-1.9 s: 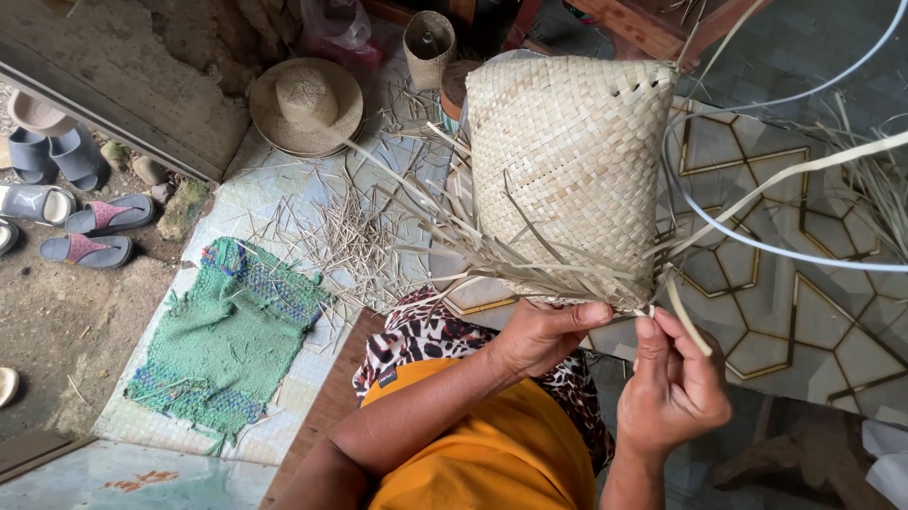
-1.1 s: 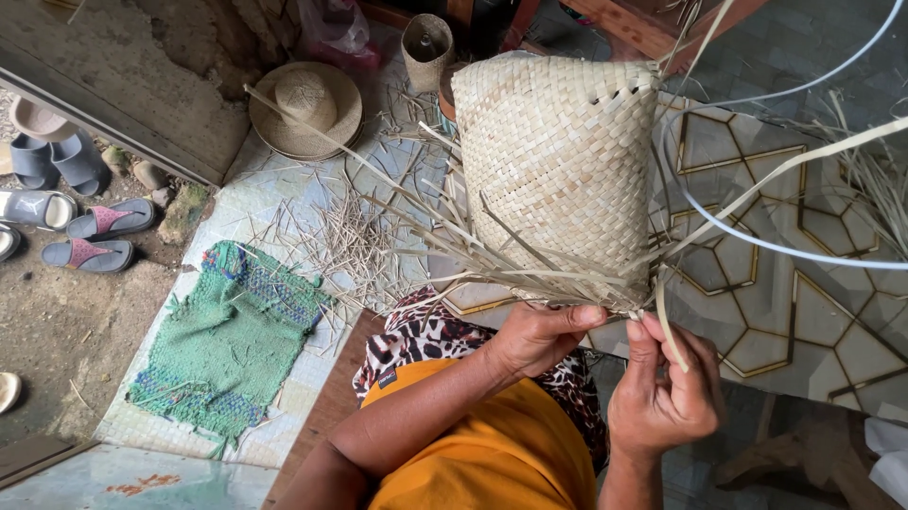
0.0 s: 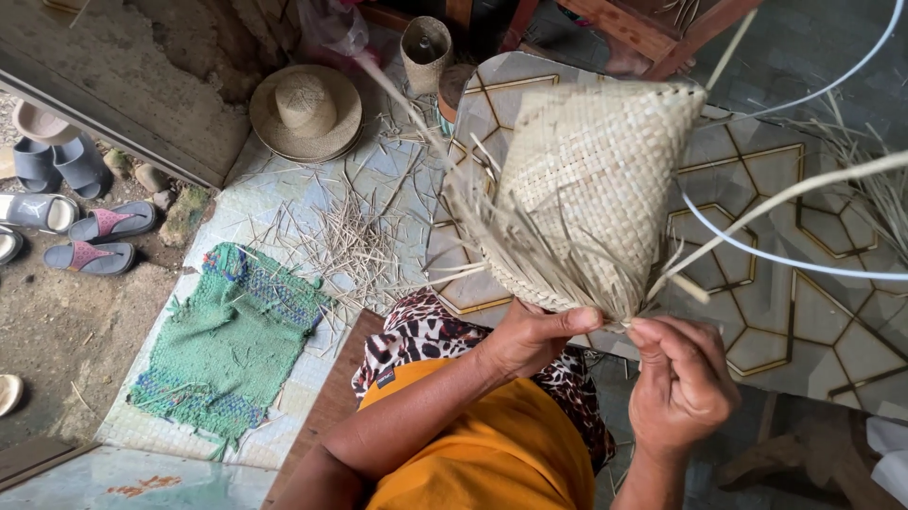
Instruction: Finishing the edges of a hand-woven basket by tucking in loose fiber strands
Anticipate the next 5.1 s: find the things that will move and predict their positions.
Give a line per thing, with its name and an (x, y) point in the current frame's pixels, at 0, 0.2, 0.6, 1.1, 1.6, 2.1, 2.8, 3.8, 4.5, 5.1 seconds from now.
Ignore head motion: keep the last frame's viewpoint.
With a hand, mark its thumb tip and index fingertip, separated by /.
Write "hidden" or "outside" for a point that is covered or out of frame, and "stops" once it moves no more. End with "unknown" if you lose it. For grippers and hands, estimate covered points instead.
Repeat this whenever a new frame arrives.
woven straw basket with loose strands: (589, 195) (601, 191) (591, 174) (570, 172) (573, 177) (563, 180) (535, 200) (557, 191) (556, 190) (582, 187)
left hand: (596, 320)/(603, 282) (594, 308)/(601, 273) (599, 310)/(607, 274) (604, 319)/(611, 297) (607, 320)/(612, 305) (600, 306)/(602, 275) (600, 325)/(607, 293) (602, 319)/(608, 283) (607, 327)/(618, 286) (614, 326)/(617, 303)

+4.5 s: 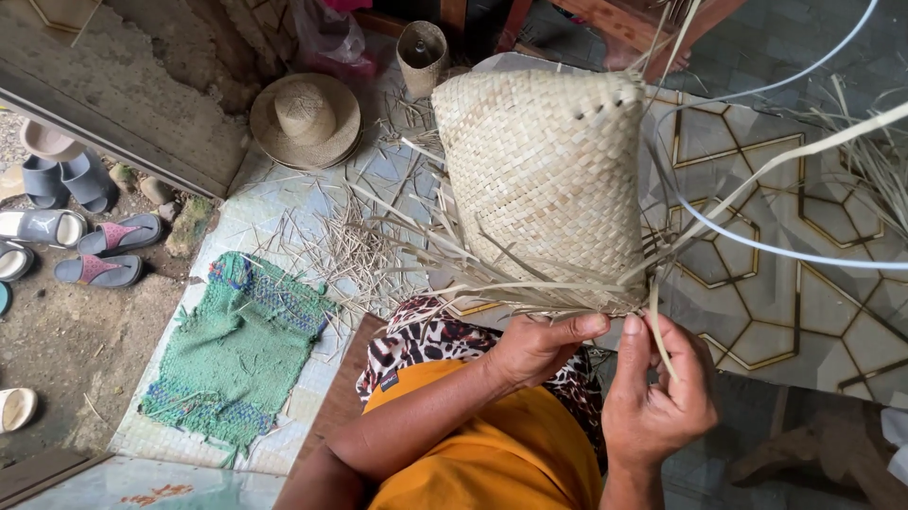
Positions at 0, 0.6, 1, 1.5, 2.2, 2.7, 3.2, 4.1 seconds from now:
woven straw basket with loose strands: (546, 188) (571, 185) (567, 193) (574, 186) (606, 201) (601, 199) (601, 188) (572, 185)
left hand: (602, 323)/(612, 282) (609, 322)/(612, 299) (600, 317)/(602, 276) (596, 327)/(604, 295) (604, 346)/(615, 320) (592, 340)/(595, 312) stops
right hand: (641, 321)/(651, 316) (643, 321)/(651, 320) (635, 331)/(641, 318) (631, 338)/(636, 331) (649, 350)/(654, 343) (624, 347)/(630, 341) (618, 341)/(627, 341) (621, 333)/(625, 330)

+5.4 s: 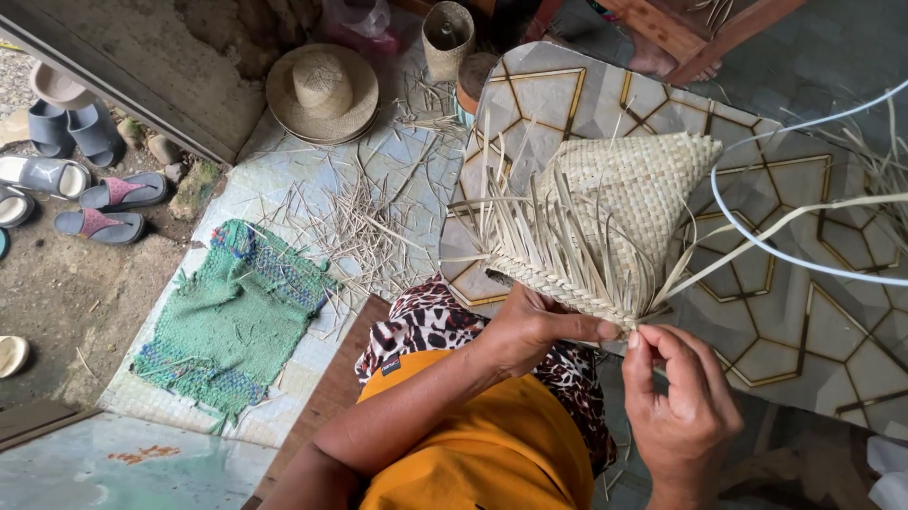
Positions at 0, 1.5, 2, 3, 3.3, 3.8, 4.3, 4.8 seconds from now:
woven straw basket with loose strands: (603, 227) (601, 234) (618, 221) (656, 197) (659, 196) (662, 199) (654, 196) (619, 187)
left hand: (610, 338)/(611, 308) (627, 340)/(556, 351) (628, 344)/(540, 343) (627, 373)/(620, 351) (626, 369)/(627, 347) (630, 369)/(631, 347) (629, 365)/(631, 341) (586, 362)/(617, 340)
right hand: (644, 334)/(646, 332) (653, 341)/(651, 339) (655, 342)/(671, 339) (646, 368)/(660, 366) (645, 371)/(663, 368) (647, 371)/(666, 366) (652, 363)/(664, 357) (647, 353)/(653, 351)

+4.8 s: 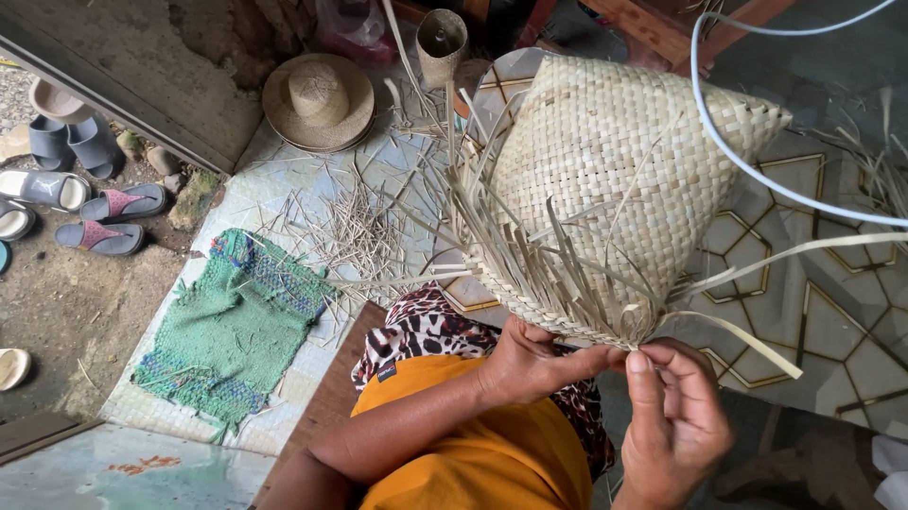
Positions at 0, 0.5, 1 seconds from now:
woven straw basket with loose strands: (607, 191) (600, 184) (581, 219)
left hand: (579, 368)/(610, 345) (614, 347)/(616, 354) (602, 335)/(537, 348)
right hand: (638, 358)/(645, 356) (642, 355)/(633, 350) (621, 333)/(622, 334)

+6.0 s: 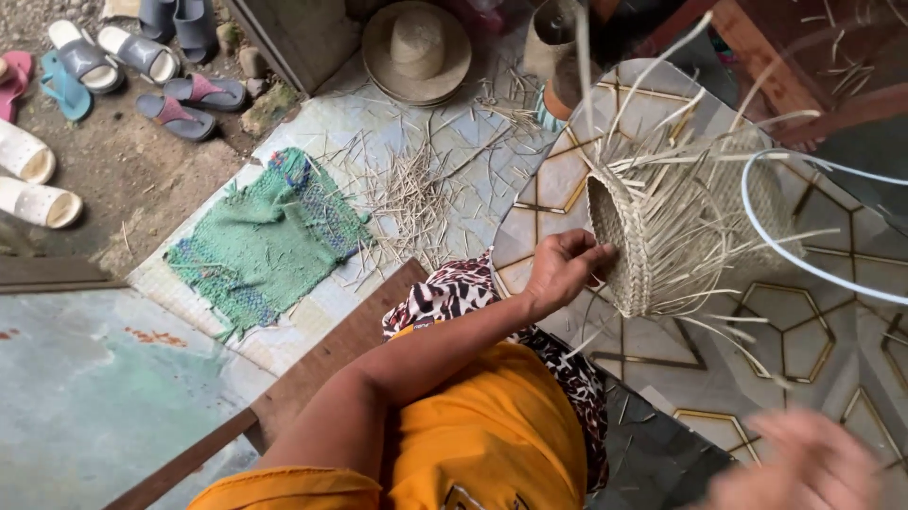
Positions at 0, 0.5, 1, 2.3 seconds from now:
woven straw basket with loose strands: (688, 227) (764, 200) (793, 206) (820, 241)
left hand: (612, 249)/(608, 258) (654, 269)/(641, 264) (669, 292)/(637, 298) (667, 321)/(655, 319)
right hand: (752, 388)/(747, 388) (663, 328)/(671, 333) (693, 353)/(685, 348) (701, 381)/(676, 393)

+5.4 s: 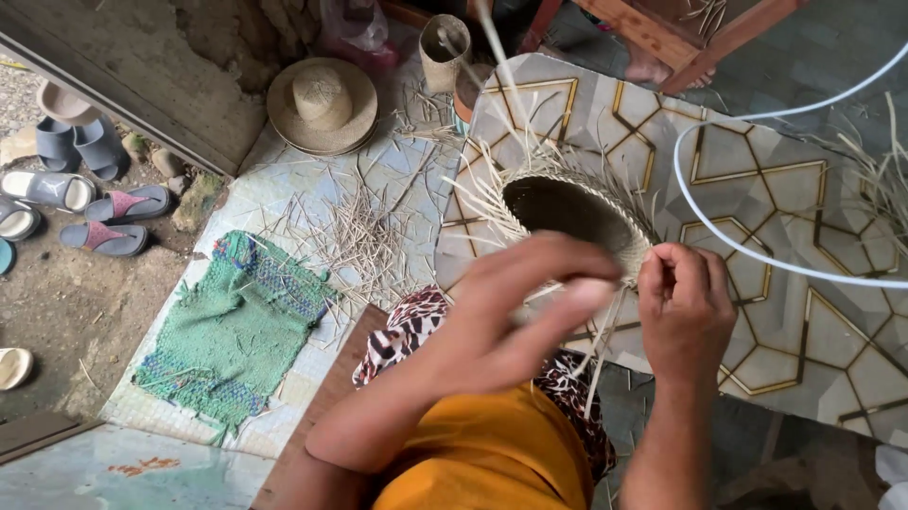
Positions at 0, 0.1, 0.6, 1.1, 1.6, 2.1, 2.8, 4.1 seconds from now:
woven straw basket with loose strands: (579, 224) (571, 223) (589, 221) (603, 283) (605, 245) (613, 230) (594, 174) (620, 176)
left hand: (584, 320)/(603, 293) (632, 335)/(626, 286) (647, 257)/(652, 252) (568, 299)/(573, 282) (571, 295)/(564, 303) (578, 272)/(576, 272) (588, 250)/(587, 246) (621, 295)/(628, 274)
right hand: (664, 255)/(658, 257) (655, 253)/(655, 256) (731, 280)/(739, 275) (590, 315)/(609, 299) (586, 305)/(593, 301) (592, 291)/(600, 290) (630, 338)/(629, 330) (659, 309)/(666, 304)

